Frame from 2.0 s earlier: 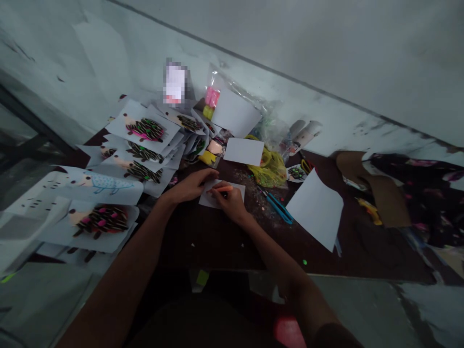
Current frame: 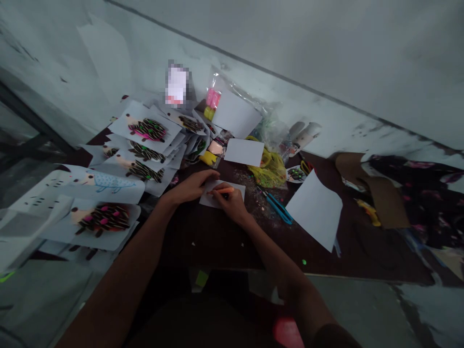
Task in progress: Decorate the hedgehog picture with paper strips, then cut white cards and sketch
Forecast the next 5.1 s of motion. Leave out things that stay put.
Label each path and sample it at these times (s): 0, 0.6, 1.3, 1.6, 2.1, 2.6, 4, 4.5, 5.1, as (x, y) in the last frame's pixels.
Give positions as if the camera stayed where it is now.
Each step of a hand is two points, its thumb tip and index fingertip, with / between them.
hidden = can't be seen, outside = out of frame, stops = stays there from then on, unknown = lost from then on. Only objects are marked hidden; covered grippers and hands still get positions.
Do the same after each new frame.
orange marker: (225, 190) (225, 191) (226, 191) (227, 192) (227, 192) (228, 192) (237, 195) (243, 196) (248, 196)
left hand: (207, 188)/(220, 177) (206, 189)/(219, 177) (206, 189)/(220, 177) (202, 190)/(220, 178) (205, 193)/(220, 178) (204, 198)/(221, 181) (209, 200)/(223, 183) stops
right hand: (209, 189)/(208, 196) (211, 190)/(208, 197) (212, 190)/(209, 197) (214, 192)/(211, 198) (214, 192)/(212, 198) (214, 191)/(212, 199) (225, 195)/(224, 203) (231, 196)/(230, 204) (236, 197)/(235, 202)

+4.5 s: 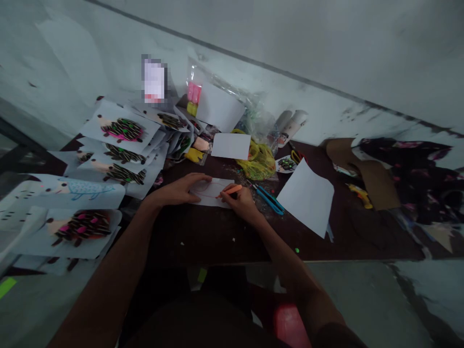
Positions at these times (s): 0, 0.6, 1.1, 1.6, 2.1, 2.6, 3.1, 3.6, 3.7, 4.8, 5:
orange marker: (232, 190) (237, 190) (239, 190) (241, 189) (242, 188) (242, 187) (242, 186) (245, 185) (243, 185) (246, 174) (246, 172)
left hand: (196, 198)/(210, 180) (196, 197)/(210, 180) (196, 198)/(210, 180) (196, 198)/(210, 180) (196, 198)/(211, 180) (196, 198)/(211, 180) (196, 198)/(211, 179) (196, 197)/(210, 178) (196, 198)/(210, 178) (199, 178)/(203, 175) (199, 178)/(201, 177)
right hand: (219, 191)/(220, 200) (224, 192)/(225, 197) (227, 192)/(226, 197) (230, 192)/(229, 198) (232, 191)/(232, 197) (233, 190)/(233, 196) (233, 189)/(235, 195) (235, 186)/(235, 191) (231, 187)/(231, 190) (235, 170)/(232, 175) (236, 171)/(234, 176)

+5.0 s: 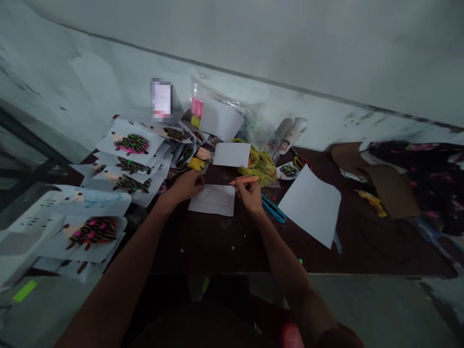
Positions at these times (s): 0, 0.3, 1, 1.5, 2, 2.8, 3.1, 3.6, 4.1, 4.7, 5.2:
orange marker: (246, 180) (244, 182) (236, 192) (229, 194) (224, 194) stops
right hand: (236, 178)/(234, 183) (234, 181)/(233, 184) (224, 188)/(222, 193) (218, 193)/(215, 195) (215, 192)/(211, 194) stops

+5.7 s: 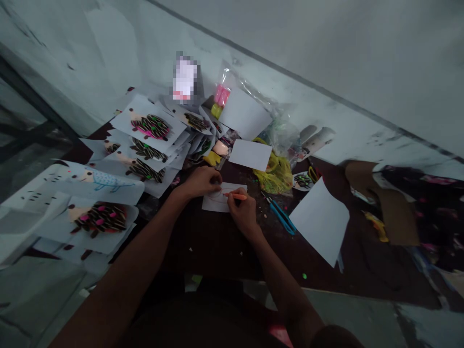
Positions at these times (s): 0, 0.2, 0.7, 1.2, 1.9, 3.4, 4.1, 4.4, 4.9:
orange marker: (236, 196) (236, 197) (236, 197) (235, 199) (238, 202) (252, 185) (240, 198) (245, 196) (237, 198)
right hand: (230, 194)/(227, 198) (229, 194)/(228, 199) (229, 194)/(227, 199) (227, 195)/(227, 201) (230, 199)/(229, 205) (241, 183)/(240, 189) (232, 194)/(232, 198) (236, 191)/(236, 197) (229, 194)/(230, 201)

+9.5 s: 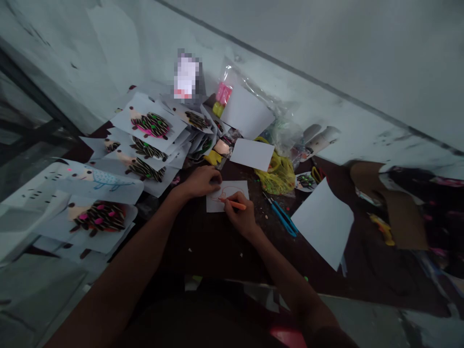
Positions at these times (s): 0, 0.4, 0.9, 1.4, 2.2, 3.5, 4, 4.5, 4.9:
orange marker: (234, 204) (234, 203) (232, 206) (231, 206) (254, 194) (237, 195) stops
right hand: (225, 200)/(228, 205) (225, 200)/(228, 205) (224, 201)/(226, 207) (223, 201)/(227, 208) (245, 189)/(244, 195) (231, 192)/(230, 197) stops

